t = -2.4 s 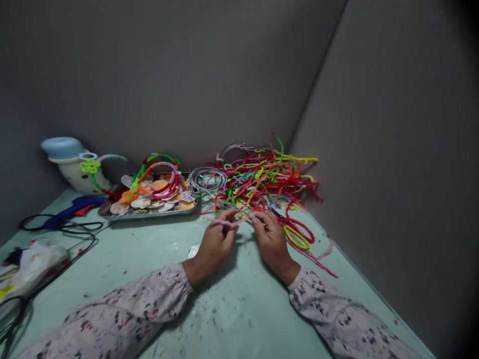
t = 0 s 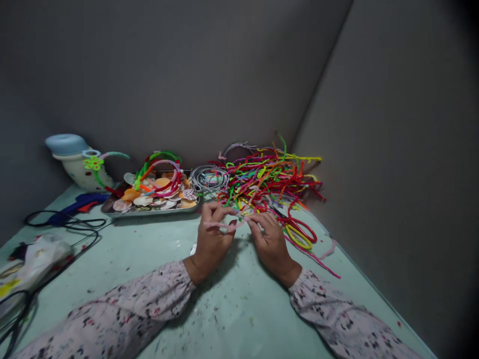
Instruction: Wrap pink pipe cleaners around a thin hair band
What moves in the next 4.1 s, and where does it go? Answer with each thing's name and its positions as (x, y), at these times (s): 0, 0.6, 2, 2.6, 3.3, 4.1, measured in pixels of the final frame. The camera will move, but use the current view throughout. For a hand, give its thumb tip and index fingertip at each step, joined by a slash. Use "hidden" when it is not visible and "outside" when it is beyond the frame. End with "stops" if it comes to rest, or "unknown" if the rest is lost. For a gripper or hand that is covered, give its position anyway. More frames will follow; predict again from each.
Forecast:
left hand: (233, 221)/(235, 214) (240, 223)/(242, 221) (242, 225)/(238, 224) (242, 223)/(238, 223) (240, 224)/(236, 227) (238, 223)/(237, 229)

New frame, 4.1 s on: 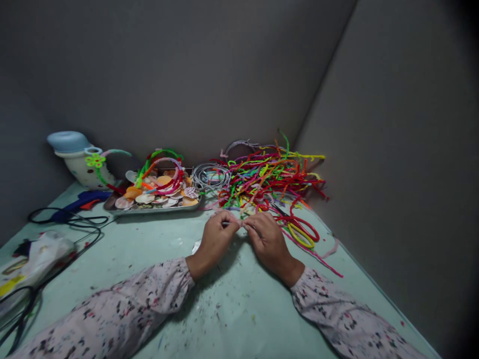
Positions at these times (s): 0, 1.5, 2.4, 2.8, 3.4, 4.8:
left hand: (240, 221)/(238, 227) (242, 222)/(245, 220) (243, 221)/(245, 218) (242, 220)/(243, 220) (242, 221)/(243, 220) (242, 221)/(242, 224)

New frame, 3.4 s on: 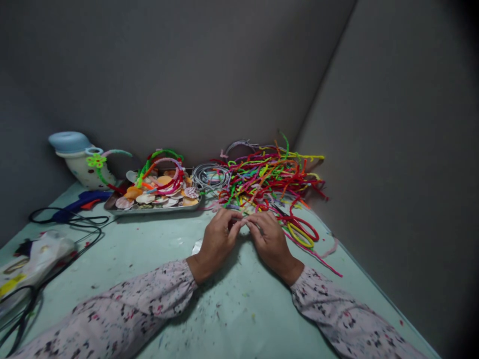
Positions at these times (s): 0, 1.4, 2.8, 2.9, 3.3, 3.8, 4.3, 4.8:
left hand: (242, 221)/(243, 220) (243, 221)/(242, 224) (242, 222)/(245, 225) (242, 222)/(245, 225) (241, 223)/(242, 212) (237, 221)/(234, 204) (241, 222)/(244, 218) (240, 225)/(245, 219)
right hand: (250, 223)/(244, 222) (250, 224)/(245, 223) (250, 225)/(243, 222) (249, 225)/(243, 222) (253, 221)/(248, 220) (257, 218)/(250, 217) (264, 214)/(258, 213) (254, 222)/(247, 221)

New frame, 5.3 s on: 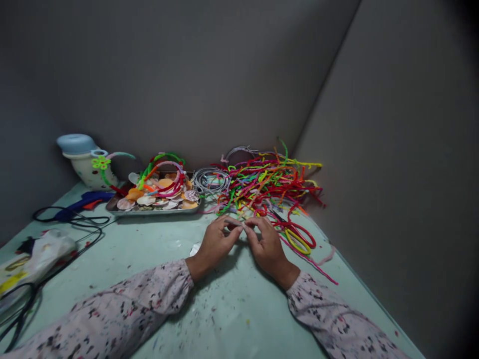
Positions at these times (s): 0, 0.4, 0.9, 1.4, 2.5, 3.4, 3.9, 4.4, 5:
left hand: (241, 226)/(244, 228) (241, 227)/(241, 233) (241, 227)/(243, 233) (240, 228)/(239, 237) (242, 225)/(242, 219) (239, 225)/(238, 225) (240, 226)/(238, 227) (241, 226)/(237, 228) (241, 227)/(241, 227)

